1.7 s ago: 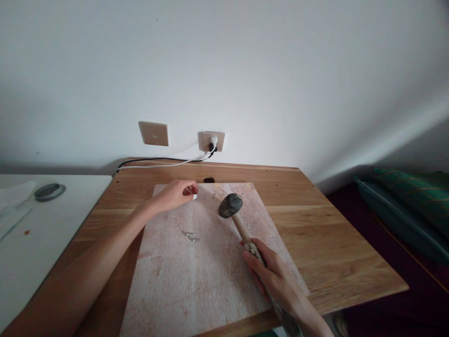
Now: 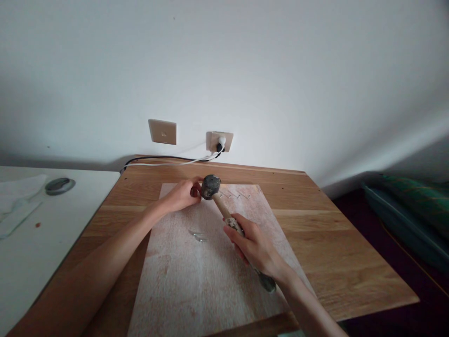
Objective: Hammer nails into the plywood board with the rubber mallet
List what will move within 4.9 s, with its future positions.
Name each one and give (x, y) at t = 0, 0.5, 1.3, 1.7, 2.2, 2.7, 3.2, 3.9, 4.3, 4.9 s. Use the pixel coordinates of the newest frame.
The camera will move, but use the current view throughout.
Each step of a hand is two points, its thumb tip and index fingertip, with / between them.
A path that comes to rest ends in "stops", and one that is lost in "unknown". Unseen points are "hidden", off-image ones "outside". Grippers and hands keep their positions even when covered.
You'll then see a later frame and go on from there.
rubber mallet with wooden handle: (229, 218) (229, 219) (233, 218) (248, 235) (247, 235) (247, 236) (248, 236) (248, 235) (241, 227) (239, 216)
small metal nail: (194, 233) (194, 233) (194, 233) (194, 233) (196, 232) (196, 205) (193, 193) (197, 195) stops
left hand: (196, 197)/(206, 186) (197, 198)/(206, 187) (197, 197)/(208, 184) (187, 233)/(191, 225) (189, 233)/(198, 227) (189, 206)/(192, 208) (190, 194)/(195, 198) (194, 198)/(196, 197) (193, 198)/(201, 196) (192, 197)/(199, 196)
right hand: (225, 227)/(227, 233) (225, 227)/(228, 234) (228, 228)/(229, 233) (244, 251)/(245, 251) (247, 253)/(249, 261) (247, 252)/(251, 262) (246, 252)/(251, 263) (247, 253)/(257, 270) (236, 243)/(244, 253) (231, 238)/(230, 233)

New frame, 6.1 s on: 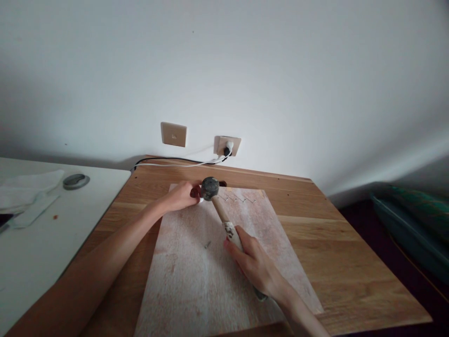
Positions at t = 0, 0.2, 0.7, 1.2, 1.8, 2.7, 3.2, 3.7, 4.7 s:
rubber mallet with wooden handle: (227, 223) (227, 222) (226, 224) (245, 239) (255, 245) (248, 249) (248, 250) (231, 224) (217, 220)
small metal nail: (208, 244) (208, 244) (208, 244) (208, 244) (207, 210) (191, 194) (195, 196) (195, 194) (190, 196)
left hand: (195, 199)/(202, 196) (195, 200)/(202, 196) (194, 199)/(203, 194) (207, 209)/(203, 206) (201, 215)/(200, 216) (186, 198)/(188, 197) (190, 198)/(192, 199) (191, 199)/(197, 195) (186, 199)/(195, 187)
right hand: (225, 240)/(233, 251) (226, 240)/(232, 249) (226, 243)/(231, 251) (245, 260)/(247, 270) (255, 267)/(255, 265) (250, 271)/(247, 276) (250, 272)/(248, 281) (231, 243)/(236, 255) (218, 238)/(224, 248)

